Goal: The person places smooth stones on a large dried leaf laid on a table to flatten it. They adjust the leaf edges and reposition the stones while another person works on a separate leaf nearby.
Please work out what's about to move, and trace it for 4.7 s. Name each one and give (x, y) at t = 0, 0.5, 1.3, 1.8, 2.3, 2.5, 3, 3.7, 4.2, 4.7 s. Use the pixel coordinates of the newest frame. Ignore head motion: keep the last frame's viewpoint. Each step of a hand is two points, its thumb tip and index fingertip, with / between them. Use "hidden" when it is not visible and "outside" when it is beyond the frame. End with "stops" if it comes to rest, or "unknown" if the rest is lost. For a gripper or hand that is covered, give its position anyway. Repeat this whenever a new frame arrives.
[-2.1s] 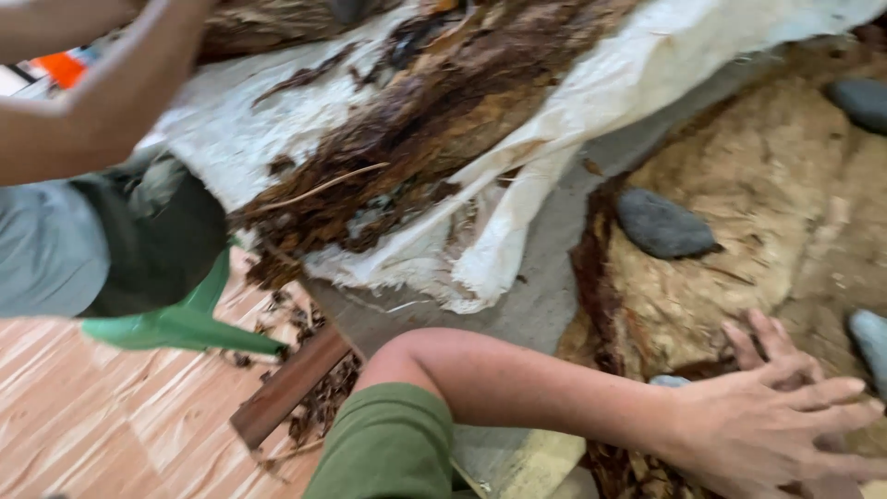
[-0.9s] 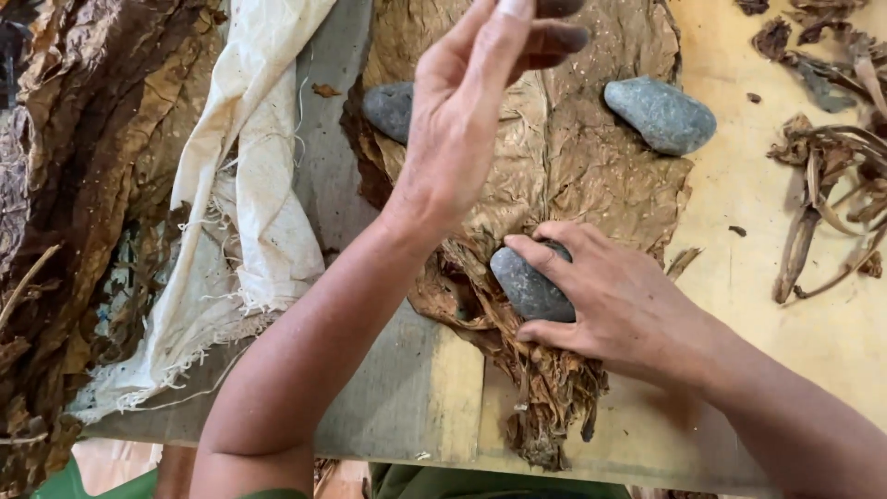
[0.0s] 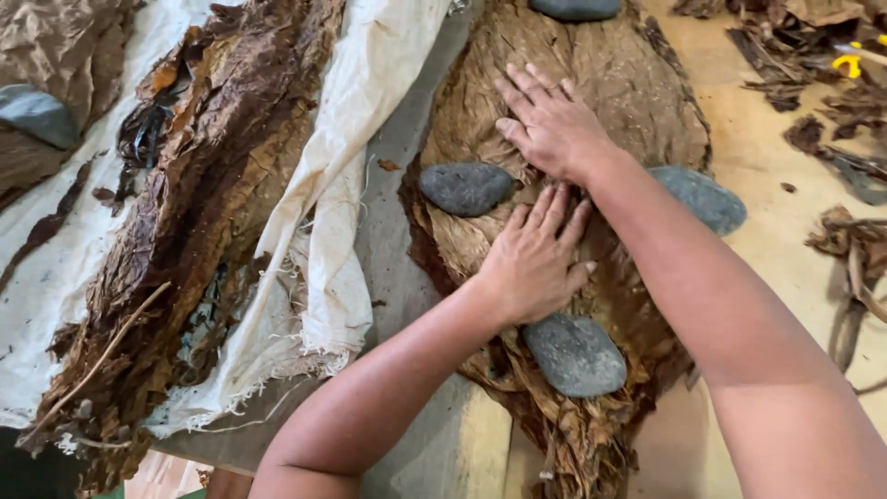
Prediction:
left hand: (598, 261)/(585, 200) (593, 264)/(584, 201) (519, 125)/(506, 104) (474, 75)/(463, 82) (454, 90)/(443, 90) (460, 68)/(441, 83) (476, 65)/(458, 62) (465, 101)/(453, 110) (450, 89)/(437, 117) (433, 145)/(432, 159)
right hand: (496, 122)/(497, 76) (497, 98)/(494, 93) (521, 90)/(526, 63) (523, 93)/(530, 69) (524, 94)/(530, 67) (524, 95)/(531, 69) (524, 95)/(529, 68) (523, 93)/(532, 67) (521, 93)/(529, 67) (471, 200)/(468, 148)

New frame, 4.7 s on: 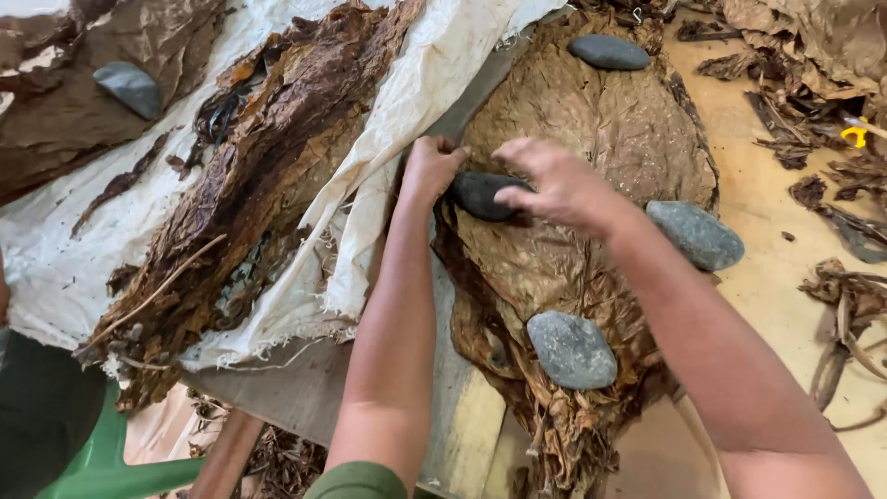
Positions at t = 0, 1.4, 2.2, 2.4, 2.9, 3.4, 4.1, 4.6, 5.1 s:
left hand: (465, 150)/(462, 164) (649, 166)/(638, 142) (585, 154)/(578, 121) (607, 148)/(583, 115) (613, 161)/(584, 123) (608, 149)/(582, 110) (597, 187)/(564, 190) (559, 178)/(568, 186) (575, 182)/(572, 183)
right hand: (492, 197)/(495, 155) (548, 239)/(563, 200) (574, 143)/(579, 96) (560, 128)/(583, 98) (555, 128)/(581, 99) (564, 115)/(585, 95) (590, 109)/(627, 97) (499, 122)/(518, 91) (491, 123)/(491, 106)

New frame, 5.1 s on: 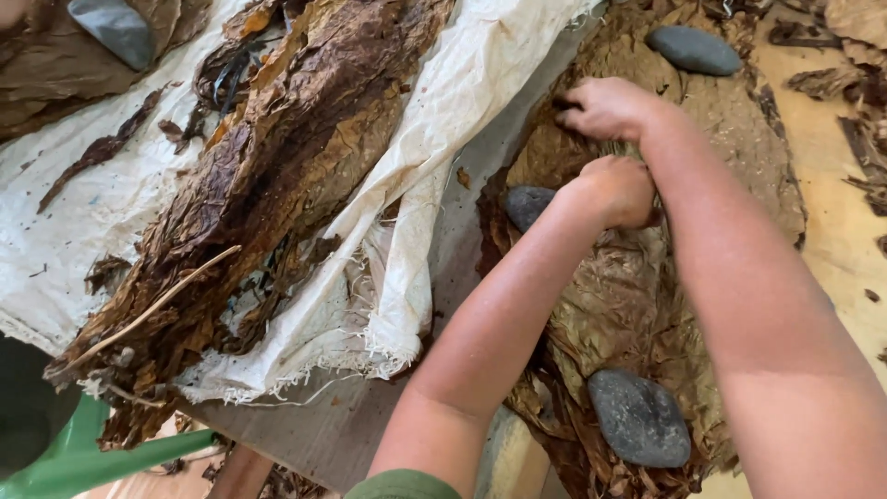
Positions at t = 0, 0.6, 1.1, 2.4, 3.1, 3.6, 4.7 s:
broad speckled gray stone: (638, 417) (638, 417) (638, 417) (594, 404) (638, 418) stops
left hand: (652, 208)/(643, 204) (633, 184)/(651, 186) (642, 145)/(651, 149) (705, 152)/(681, 157) (737, 173)/(753, 134) (712, 183)/(722, 151) (715, 177)/(701, 166)
right hand: (559, 122)/(557, 99) (650, 245)/(664, 195) (639, 275)/(643, 218) (564, 406)/(548, 373) (684, 406)/(714, 434) (737, 176)/(743, 205) (725, 174)/(724, 165)

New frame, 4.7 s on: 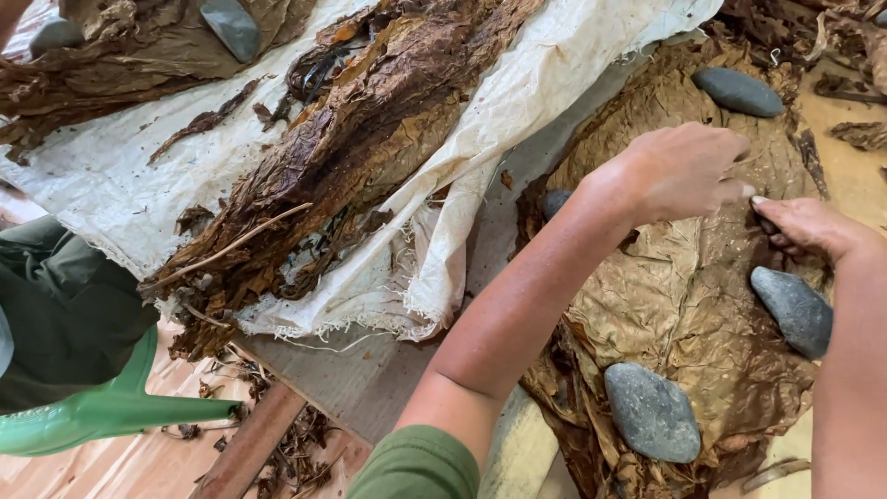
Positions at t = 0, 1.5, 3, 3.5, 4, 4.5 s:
left hand: (747, 188)/(734, 180) (744, 185)/(730, 178) (732, 130)/(737, 84) (740, 135)/(740, 88) (761, 152)/(768, 102) (757, 168)/(762, 128)
right hand: (764, 210)/(764, 204) (766, 209)/(764, 201) (764, 139)/(770, 160) (673, 165)/(686, 114) (679, 193)/(689, 174) (660, 227)/(671, 193)

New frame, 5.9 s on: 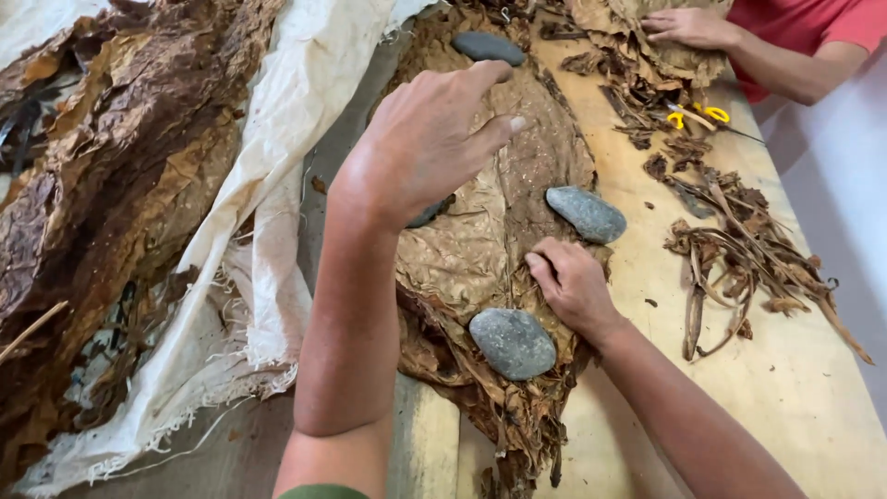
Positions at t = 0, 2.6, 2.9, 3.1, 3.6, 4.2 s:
right hand: (530, 257)/(531, 252) (613, 157)/(608, 155) (608, 152)/(606, 152) (616, 147)/(611, 148) (470, 107)/(471, 78) (425, 94)/(428, 66)

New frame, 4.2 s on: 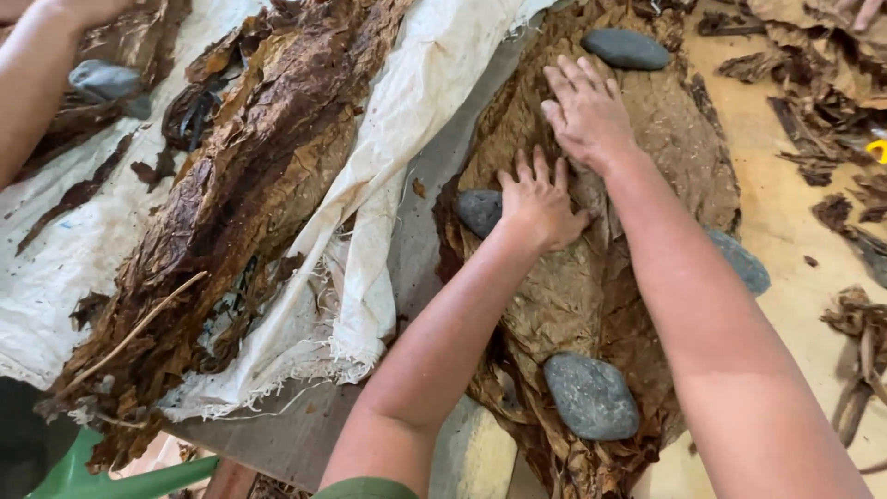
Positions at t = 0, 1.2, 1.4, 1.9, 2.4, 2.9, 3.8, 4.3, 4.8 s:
dark gray oval stone: (481, 211) (481, 211) (481, 211) (481, 211) (490, 212) (525, 197) (497, 225) stops
elongated blue-gray stone: (739, 262) (739, 262) (739, 262) (739, 262) (739, 262) (739, 262) (721, 258) stops
left hand: (591, 211)/(559, 156) (492, 109)/(487, 111) (493, 110)/(485, 110) (499, 107)/(475, 132) (481, 145)/(473, 160) (478, 159)/(460, 156) (638, 222)/(604, 143) (631, 249)/(598, 177) (629, 250)/(596, 178)
right hand: (544, 103)/(553, 70) (551, 98)/(555, 74) (541, 91)/(550, 70) (520, 151)/(526, 132) (494, 245)/(500, 188) (512, 238)/(533, 183) (703, 278)/(727, 228) (703, 281)/(721, 231) (701, 280)/(718, 232)

